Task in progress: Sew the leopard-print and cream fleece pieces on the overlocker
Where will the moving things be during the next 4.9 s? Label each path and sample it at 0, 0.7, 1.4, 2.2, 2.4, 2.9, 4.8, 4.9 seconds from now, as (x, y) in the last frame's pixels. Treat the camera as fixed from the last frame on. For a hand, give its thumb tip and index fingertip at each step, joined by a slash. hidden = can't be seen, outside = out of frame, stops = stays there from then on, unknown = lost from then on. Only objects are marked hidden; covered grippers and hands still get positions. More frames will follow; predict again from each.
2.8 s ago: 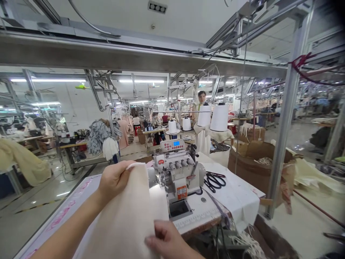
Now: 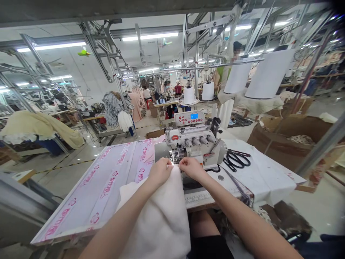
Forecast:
cream fleece and leopard-print garment piece: (162, 217) (164, 212) (157, 213) (161, 210) (161, 207) (162, 201) (153, 189) (153, 190)
left hand: (170, 165)/(171, 167) (169, 161)/(170, 163) (167, 165)/(165, 165) (167, 156)/(165, 159) (166, 153)/(165, 154) (164, 145)/(164, 145) (150, 222)/(144, 198) (153, 208)/(145, 184)
right hand: (180, 166)/(180, 168) (182, 163)/(180, 165) (177, 206)/(179, 212) (185, 202)/(189, 211) (184, 199)/(193, 206) (182, 190)/(188, 196) (170, 228)/(169, 222) (169, 226)/(169, 225)

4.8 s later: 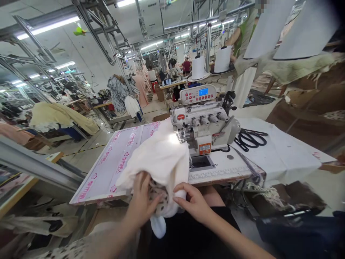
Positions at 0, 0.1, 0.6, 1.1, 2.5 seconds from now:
cream fleece and leopard-print garment piece: (159, 167) (160, 167) (163, 168) (161, 177) (165, 179)
left hand: (158, 193)/(152, 174) (160, 182)/(151, 162) (135, 148)/(135, 145) (172, 236)/(173, 220) (184, 214)/(191, 209)
right hand: (176, 199)/(175, 194) (175, 197)/(176, 197) (184, 200)/(183, 184) (181, 213)/(175, 197) (189, 212)/(188, 220)

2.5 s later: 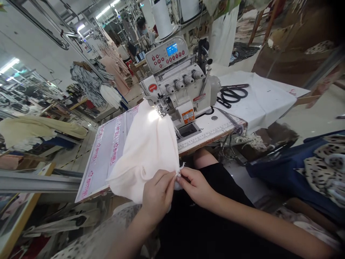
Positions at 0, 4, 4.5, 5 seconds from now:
cream fleece and leopard-print garment piece: (148, 157) (142, 139) (138, 133) (144, 135)
left hand: (173, 180)/(178, 174) (170, 181)/(171, 183) (143, 141)/(148, 136) (158, 131)/(157, 123)
right hand: (177, 178)/(177, 184) (174, 129)/(171, 122) (162, 141)/(162, 138) (157, 155)/(158, 155)

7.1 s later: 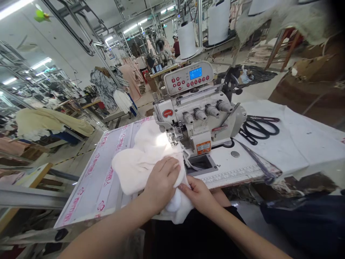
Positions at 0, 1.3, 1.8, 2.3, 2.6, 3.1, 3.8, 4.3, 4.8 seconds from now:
cream fleece and leopard-print garment piece: (151, 162) (148, 177) (151, 180) (153, 181) (158, 189) (155, 184) (152, 178) (153, 183) (149, 191)
left hand: (177, 177)/(184, 169) (101, 185)/(114, 172) (151, 227)/(154, 221) (184, 253)/(191, 235) (170, 176)/(173, 168) (166, 156)/(171, 156) (155, 159)/(159, 154) (154, 240)/(164, 236) (146, 249)/(150, 233)
right hand: (178, 183)/(179, 188) (166, 204)/(164, 190) (179, 215)/(176, 197) (188, 206)/(181, 219) (187, 219)/(185, 230) (186, 202)/(198, 216) (175, 199)/(173, 201) (189, 224)/(185, 238) outside/(176, 257)

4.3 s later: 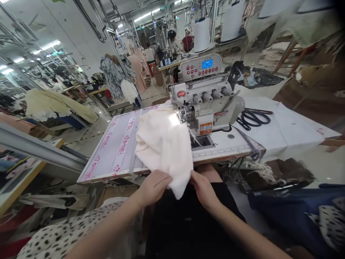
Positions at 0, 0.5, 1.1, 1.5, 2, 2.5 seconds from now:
cream fleece and leopard-print garment piece: (164, 146) (163, 148) (167, 157) (170, 160) (168, 164) (168, 163)
left hand: (163, 183)/(172, 179) (160, 182)/(164, 171) (178, 211)/(184, 202) (180, 223)/(188, 219) (177, 231)/(189, 233) (186, 239)/(192, 233)
right hand: (190, 172)/(186, 182) (181, 195)/(180, 191) (187, 220)/(181, 212) (188, 233)/(188, 228) (190, 234)/(195, 249) (195, 222)/(200, 242)

